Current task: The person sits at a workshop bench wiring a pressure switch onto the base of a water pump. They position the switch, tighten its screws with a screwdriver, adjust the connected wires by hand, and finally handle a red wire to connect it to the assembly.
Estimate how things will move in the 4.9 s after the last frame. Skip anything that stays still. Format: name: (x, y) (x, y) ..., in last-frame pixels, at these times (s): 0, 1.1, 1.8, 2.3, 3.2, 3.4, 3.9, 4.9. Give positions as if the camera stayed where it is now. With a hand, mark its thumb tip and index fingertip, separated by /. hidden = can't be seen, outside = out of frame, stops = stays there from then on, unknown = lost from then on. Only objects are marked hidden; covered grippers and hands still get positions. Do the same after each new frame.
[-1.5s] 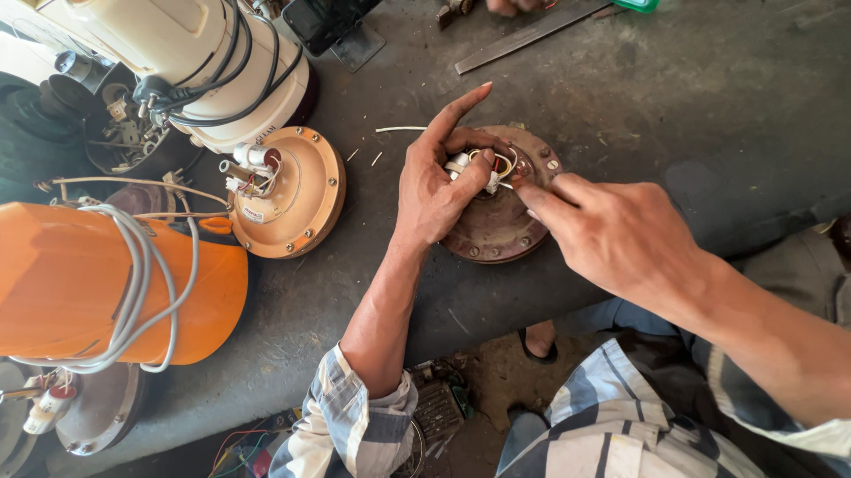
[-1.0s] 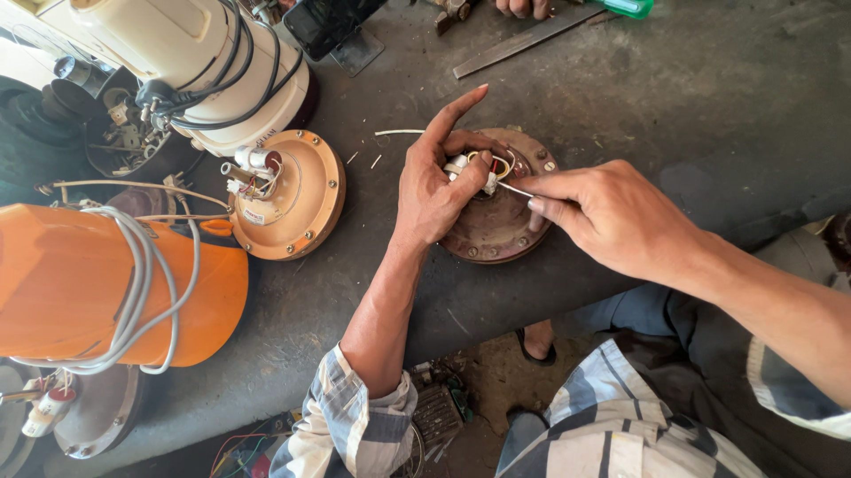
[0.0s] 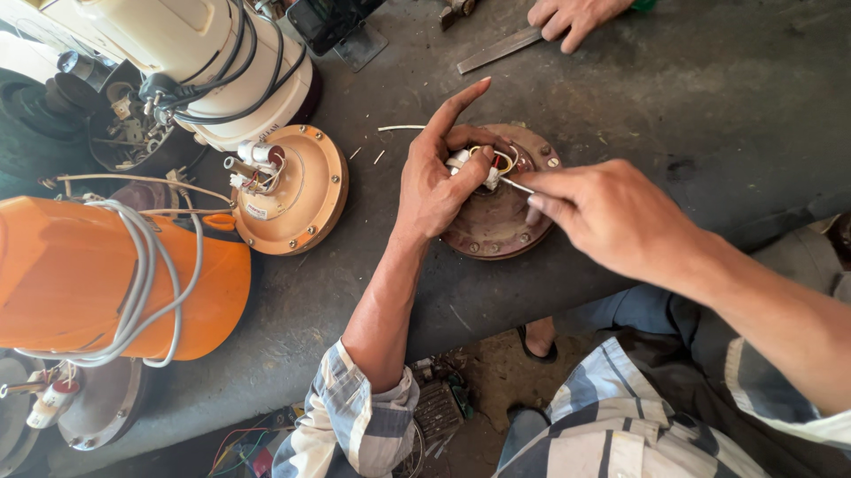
rusty brown pump base with pressure switch: (501, 197) (501, 193) (511, 188) (512, 190) (513, 193) (512, 193) (510, 193) (440, 176)
small yellow-handled screwdriver: (537, 194) (547, 139) (586, 92) (523, 75) (480, 73) (484, 77) (487, 119) (487, 119)
left hand: (485, 156)/(481, 82) (455, 112)/(450, 73) (467, 92)/(463, 70) (466, 88)/(474, 62) (452, 101)/(464, 63) (451, 103)/(465, 64) (447, 102)/(450, 62) unknown
right hand: (539, 203)/(521, 183) (520, 172)/(519, 150) (574, 94)/(592, 39) (514, 71)/(513, 16) (446, 62)/(431, 11) (452, 67)/(434, 16) (518, 98)/(504, 47) (790, 373)/(797, 359)

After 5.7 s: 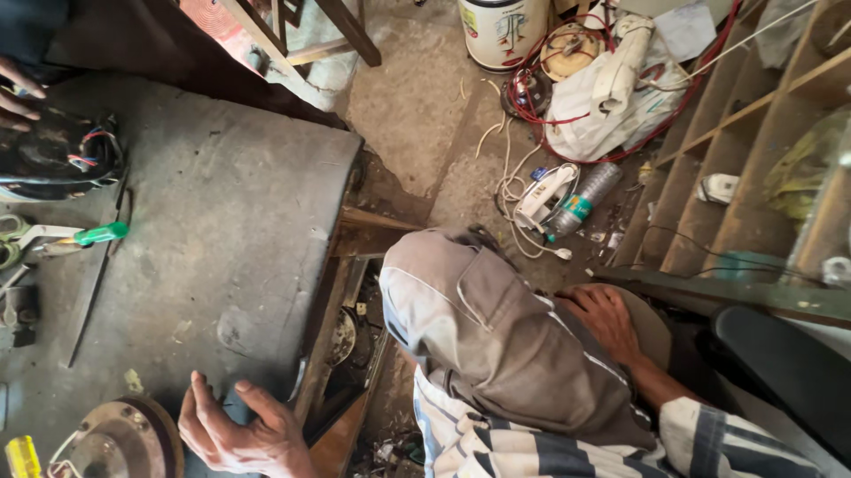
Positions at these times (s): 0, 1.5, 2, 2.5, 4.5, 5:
long red wire: (545, 122) (530, 111) (523, 122) (465, 170) (452, 334) (388, 313)
right hand: (557, 317)/(544, 286) (528, 155)/(537, 141) (517, 147)/(518, 138) (498, 209)/(491, 194) outside (434, 52)/(432, 34)

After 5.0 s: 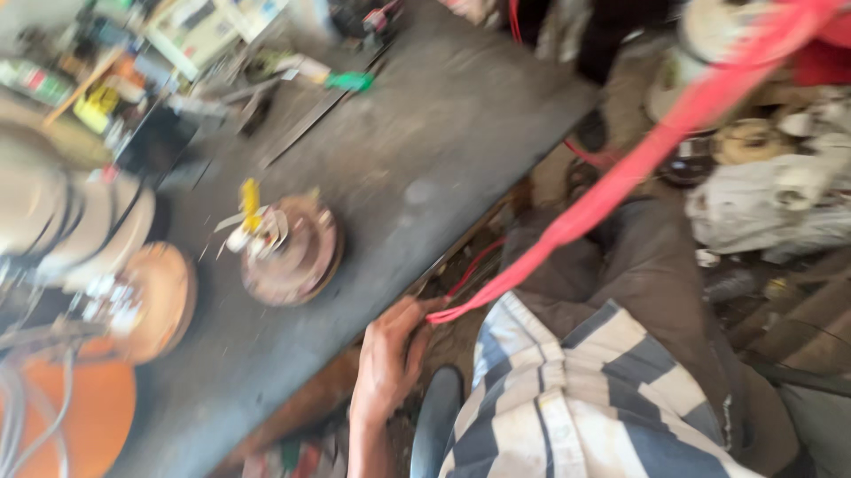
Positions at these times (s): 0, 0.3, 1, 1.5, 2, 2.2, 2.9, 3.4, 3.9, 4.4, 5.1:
small yellow-handled screwdriver: (251, 210) (251, 210) (251, 210) (251, 210) (251, 210) (251, 210) (267, 205) (316, 171) (365, 113) stops
long red wire: (545, 246) (476, 405) (524, 294) (527, 318) (439, 355) (417, 360) (336, 390) (331, 380) stops
long green-handled screwdriver: (335, 80) (335, 80) (335, 80) (335, 80) (335, 80) (335, 80) (335, 80) (335, 80) (334, 71) (365, 96) (393, 249)
left hand: (427, 329)/(438, 305) (415, 366)/(436, 328) (593, 370)/(605, 338) (511, 325)/(483, 301) (428, 356)/(433, 322) (399, 361)/(405, 330) (298, 382)/(306, 356) (294, 370)/(303, 346) (296, 367)/(308, 343) (307, 369)/(318, 345) (306, 368)/(318, 345)
right hand: (685, 64)/(685, 51) (647, 75)/(643, 64) (532, 285)/(519, 283) (538, 319)/(524, 298) (463, 368)/(450, 351) (444, 372)/(434, 359) (274, 173)/(250, 181) (316, 168)/(280, 155) (356, 75)/(346, 67) (398, 87)/(383, 85) (438, 250)/(420, 228)

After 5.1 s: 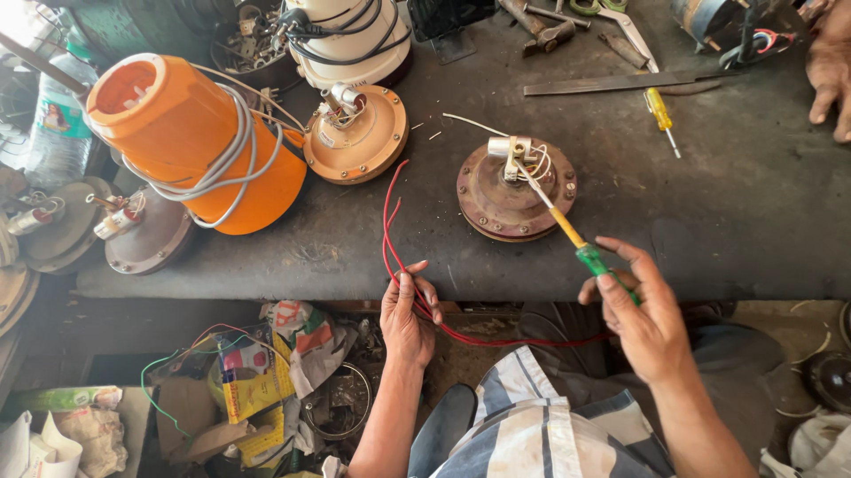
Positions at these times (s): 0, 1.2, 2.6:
long red wire: (415, 299) (403, 285) (395, 268)
long green-handled screwdriver: (586, 254) (578, 243) (578, 233)
left hand: (402, 275)/(423, 265) (381, 265)/(413, 261) (400, 264)/(408, 238)
right hand: (605, 281)/(599, 248) (576, 281)/(566, 257) (585, 264)/(596, 235)

